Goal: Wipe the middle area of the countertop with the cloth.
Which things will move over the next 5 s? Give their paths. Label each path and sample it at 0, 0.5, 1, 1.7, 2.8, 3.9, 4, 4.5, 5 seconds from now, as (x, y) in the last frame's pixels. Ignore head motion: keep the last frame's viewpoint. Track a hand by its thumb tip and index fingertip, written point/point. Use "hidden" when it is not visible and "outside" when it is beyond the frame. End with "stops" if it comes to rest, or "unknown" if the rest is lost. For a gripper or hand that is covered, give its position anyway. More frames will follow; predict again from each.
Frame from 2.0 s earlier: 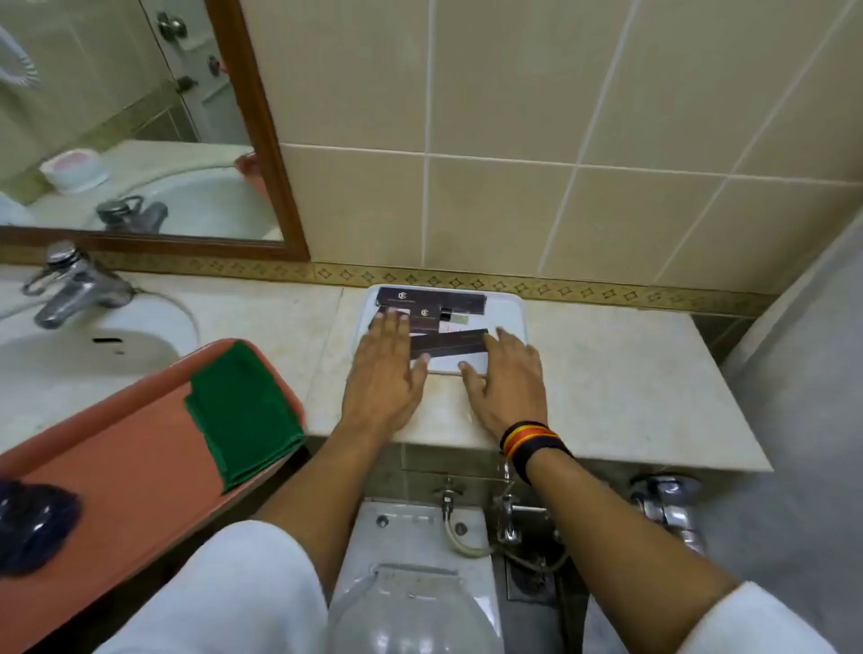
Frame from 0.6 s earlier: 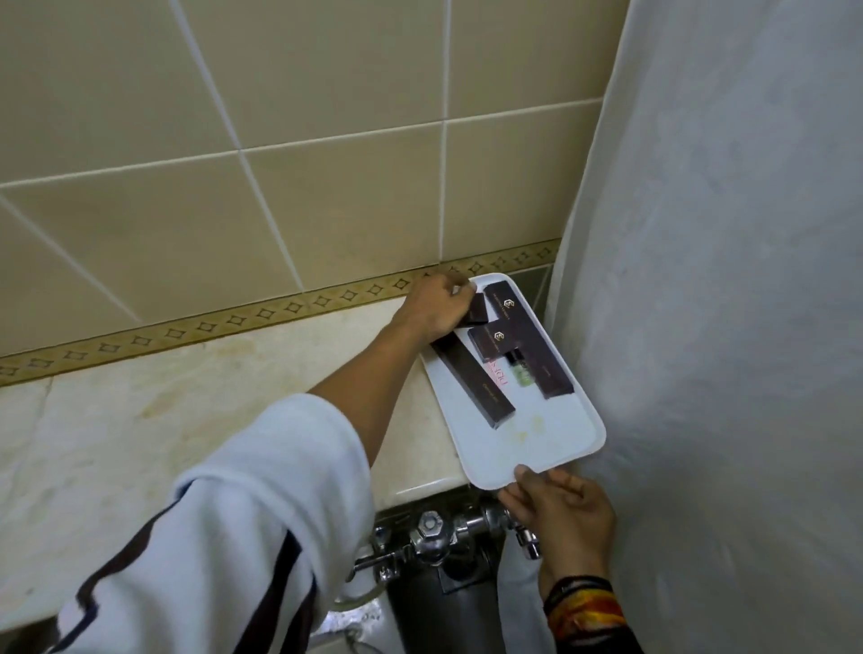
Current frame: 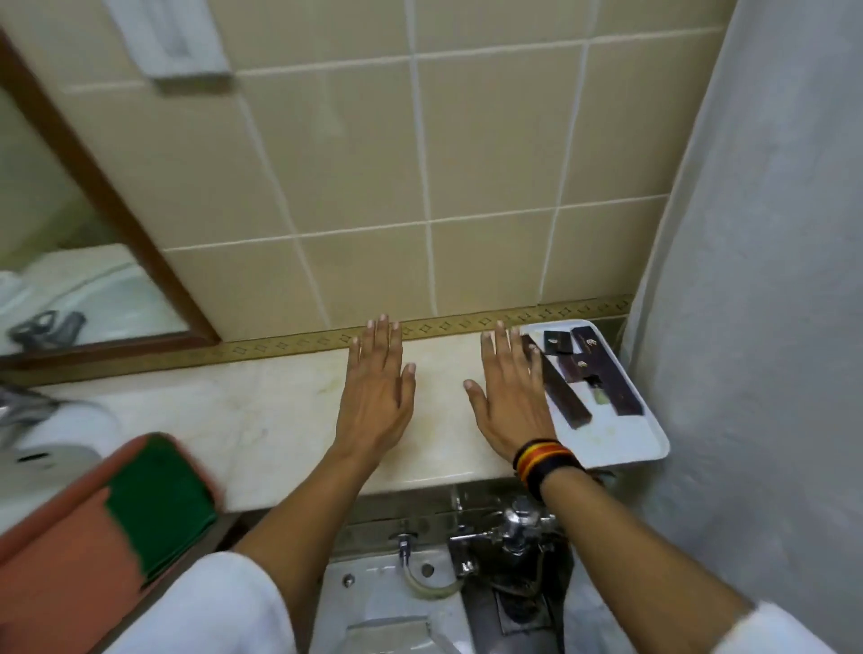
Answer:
green cloth: (159, 502) (180, 511) (156, 501) (389, 430) (467, 395) (226, 429) (276, 453) (261, 402) (250, 408)
left hand: (407, 364)/(391, 322) (133, 465)/(122, 442) (99, 487)/(108, 467) (282, 415)/(269, 396) (284, 424)/(274, 402) (252, 400)/(217, 399) (304, 426)/(269, 421) (287, 393)/(278, 367) (296, 400)/(293, 370)
right hand: (474, 377)/(492, 331) (191, 465)/(210, 444) (136, 517)/(139, 498) (345, 410)/(355, 378) (439, 375)/(451, 351) (397, 386)/(420, 370) (398, 386)/(419, 369) (403, 383)/(416, 373) (498, 411)/(516, 404)

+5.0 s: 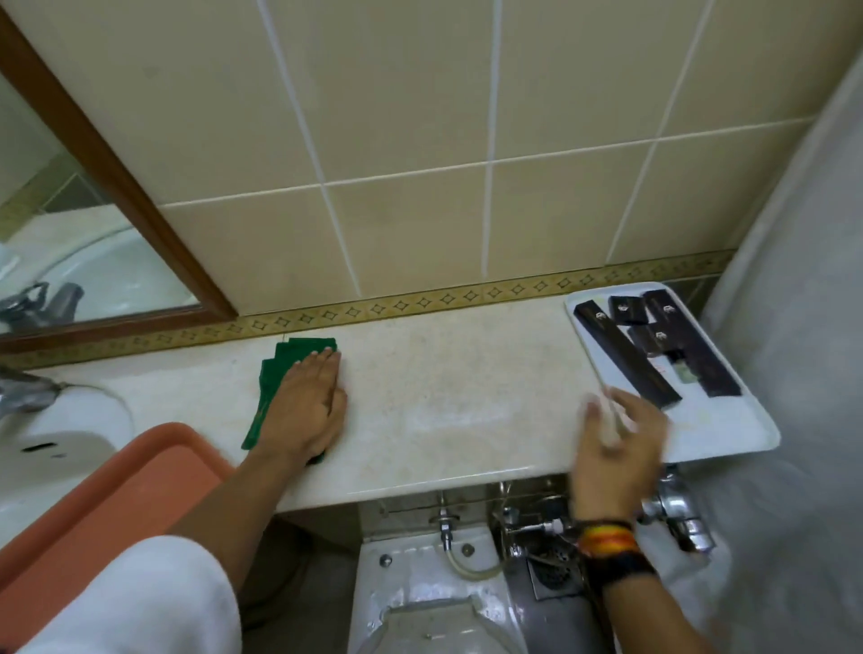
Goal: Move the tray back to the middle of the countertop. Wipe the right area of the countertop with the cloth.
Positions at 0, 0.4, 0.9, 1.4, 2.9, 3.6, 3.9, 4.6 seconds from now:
white tray with toiletries: (670, 371) (687, 366) (551, 364) (443, 370) stops
green cloth: (289, 394) (300, 405) (300, 405) (304, 404) (579, 390) (589, 380) (674, 379) (656, 456)
left hand: (341, 385)/(333, 349) (537, 300)/(526, 288) (460, 307)/(451, 322) (280, 345)/(280, 347) (497, 471)/(522, 430) (494, 471)/(520, 430) (496, 469)/(522, 430) (624, 416)/(608, 394)
right hand: (592, 401)/(610, 392) (728, 434)/(758, 430) (666, 375)/(665, 353) (503, 352)/(515, 336) (561, 365)/(558, 335) (575, 356)/(572, 330) (662, 356)/(670, 333) (672, 470)/(669, 471)

